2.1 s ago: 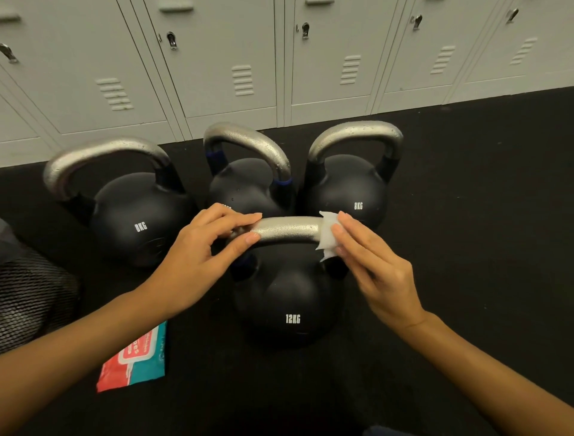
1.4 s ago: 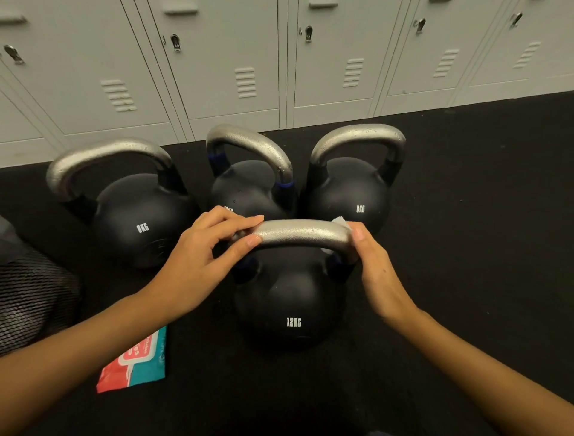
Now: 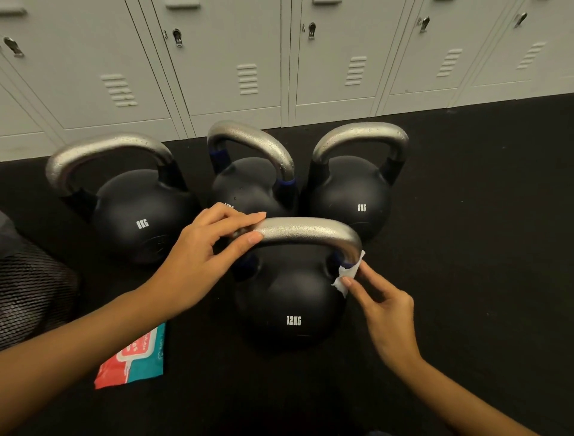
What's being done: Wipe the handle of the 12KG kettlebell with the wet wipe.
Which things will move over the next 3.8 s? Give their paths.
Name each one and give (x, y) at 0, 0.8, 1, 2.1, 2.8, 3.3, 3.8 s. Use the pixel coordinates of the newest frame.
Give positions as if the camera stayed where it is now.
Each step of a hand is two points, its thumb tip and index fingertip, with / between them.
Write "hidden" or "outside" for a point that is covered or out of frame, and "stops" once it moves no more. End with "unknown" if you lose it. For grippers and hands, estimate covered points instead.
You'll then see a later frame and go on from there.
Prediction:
white wet wipe: (348, 274) (325, 262) (321, 261) (314, 258) (317, 262) (313, 255) (315, 261)
right hand: (346, 285)/(351, 257) (335, 280)/(331, 253) (342, 306)/(334, 257) (314, 314)/(327, 256) (319, 308)/(331, 262) (328, 281)/(321, 247) (328, 296)/(323, 259)

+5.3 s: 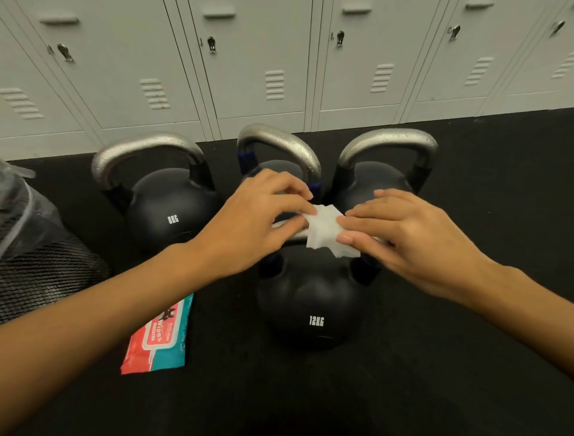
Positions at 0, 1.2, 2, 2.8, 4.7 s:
white wet wipe: (328, 230) (269, 250) (280, 240) (265, 255) (275, 290)
left hand: (306, 220)/(314, 211) (264, 254)/(264, 219) (276, 256)/(272, 212) (272, 272)/(264, 233) (267, 194)/(276, 221)
right hand: (344, 233)/(336, 221) (349, 225)/(333, 216) (351, 228)/(335, 214) (350, 231)/(335, 213) (275, 295)/(285, 280)

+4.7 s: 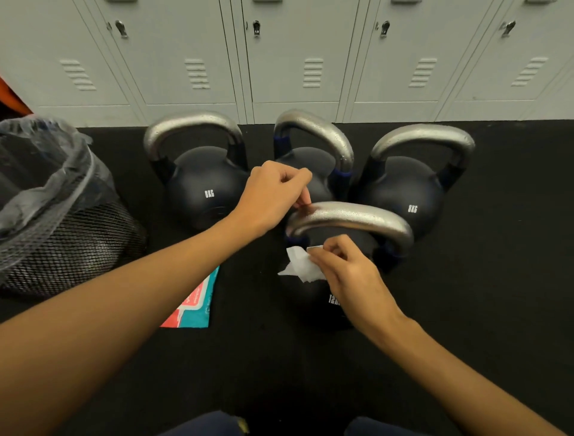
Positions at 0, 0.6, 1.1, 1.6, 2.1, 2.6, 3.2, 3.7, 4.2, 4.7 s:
white wet wipe: (302, 264) (307, 261) (315, 250) (312, 261) (309, 173) (312, 238) (312, 235) (371, 240) (373, 243) (363, 203)
left hand: (304, 176)/(309, 202) (309, 185)/(308, 202) (308, 187)/(306, 203) (301, 191)/(307, 204) (262, 179)/(275, 191) (264, 192)/(276, 191) (276, 202)/(287, 207) (296, 207)/(305, 214) (304, 221)/(310, 207) (303, 222)/(305, 204)
right hand: (303, 268)/(312, 257) (297, 288)/(306, 263) (307, 279)/(319, 254) (314, 301)/(301, 276) (311, 172)/(298, 167) (275, 224)/(293, 235) (283, 215)/(296, 229) (360, 193)/(375, 229) (375, 191)/(365, 227) (385, 202)/(362, 201)

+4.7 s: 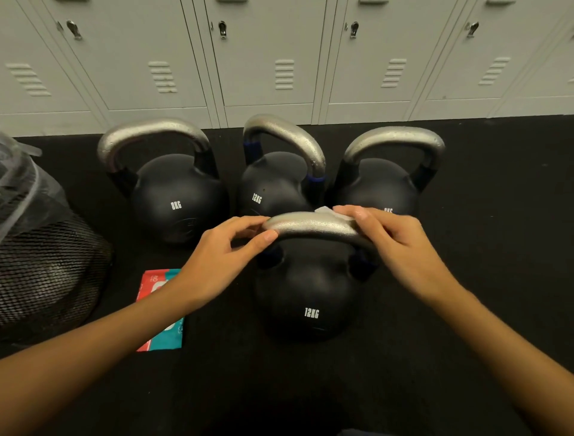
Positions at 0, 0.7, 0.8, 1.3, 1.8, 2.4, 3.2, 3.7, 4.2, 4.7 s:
white wet wipe: (333, 213) (362, 230) (372, 235) (318, 220) (379, 249) (377, 267) (303, 226) (308, 227) (294, 224) (258, 240)
left hand: (270, 236)/(274, 215) (272, 236)/(274, 216) (272, 236)/(275, 216) (271, 236)/(274, 216) (271, 236)/(274, 215) (272, 237)/(274, 216) (292, 172)/(306, 156) (309, 233)/(311, 200) (300, 223)/(298, 199) (252, 223)/(278, 232)
right hand: (355, 212)/(331, 210) (365, 229)/(360, 219) (367, 239)/(368, 216) (327, 226)/(320, 204) (369, 260)/(388, 224) (376, 264)/(372, 238) (288, 245)/(295, 195) (335, 194)/(330, 191) (323, 204)/(318, 206) (326, 200)/(316, 213)

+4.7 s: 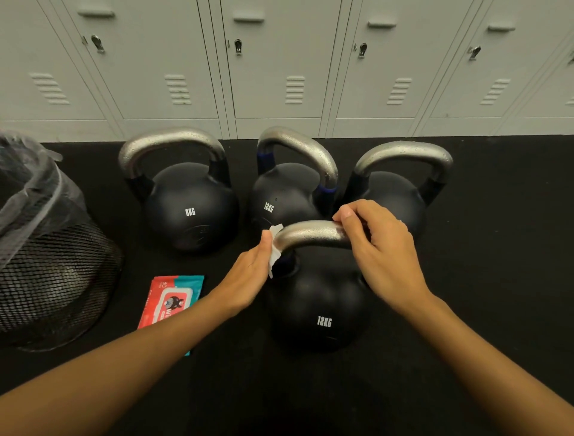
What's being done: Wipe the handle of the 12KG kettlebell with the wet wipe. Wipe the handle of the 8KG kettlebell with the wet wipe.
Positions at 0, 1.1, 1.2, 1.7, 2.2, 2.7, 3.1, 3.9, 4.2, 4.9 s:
white wet wipe: (274, 247) (342, 237) (356, 237) (321, 239) (315, 233) (414, 221) (464, 135) (450, 173) (444, 189) (447, 160)
left hand: (269, 231)/(292, 240) (329, 257)/(330, 204) (319, 252)/(326, 215) (259, 182)/(265, 171) (271, 188)/(278, 179) (364, 172)/(367, 167) (398, 155)/(390, 127) (375, 170)/(371, 152) (373, 171)/(368, 154) (377, 170)/(374, 152)
right hand: (344, 209)/(333, 221) (345, 227)/(334, 212) (360, 226)/(343, 224) (310, 207)/(327, 238) (320, 242)/(298, 218) (416, 220)/(403, 203) (467, 130)/(457, 119) (461, 166)/(441, 180) (451, 180)/(434, 178) (457, 160)/(445, 152)

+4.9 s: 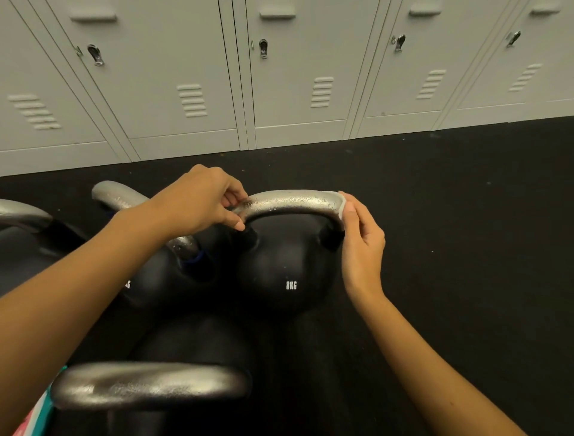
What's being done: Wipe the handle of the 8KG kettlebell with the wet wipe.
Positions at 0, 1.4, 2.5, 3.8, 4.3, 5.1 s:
white wet wipe: (340, 205) (327, 196) (341, 203) (348, 228) (341, 214) (337, 214)
left hand: (248, 230)/(250, 201) (268, 221)/(261, 178) (273, 218)/(266, 194) stops
right hand: (350, 206)/(338, 193) (338, 201)/(332, 186) (345, 205)/(334, 187) (355, 210)/(332, 203) (345, 223)/(351, 195) (340, 227)/(351, 197)

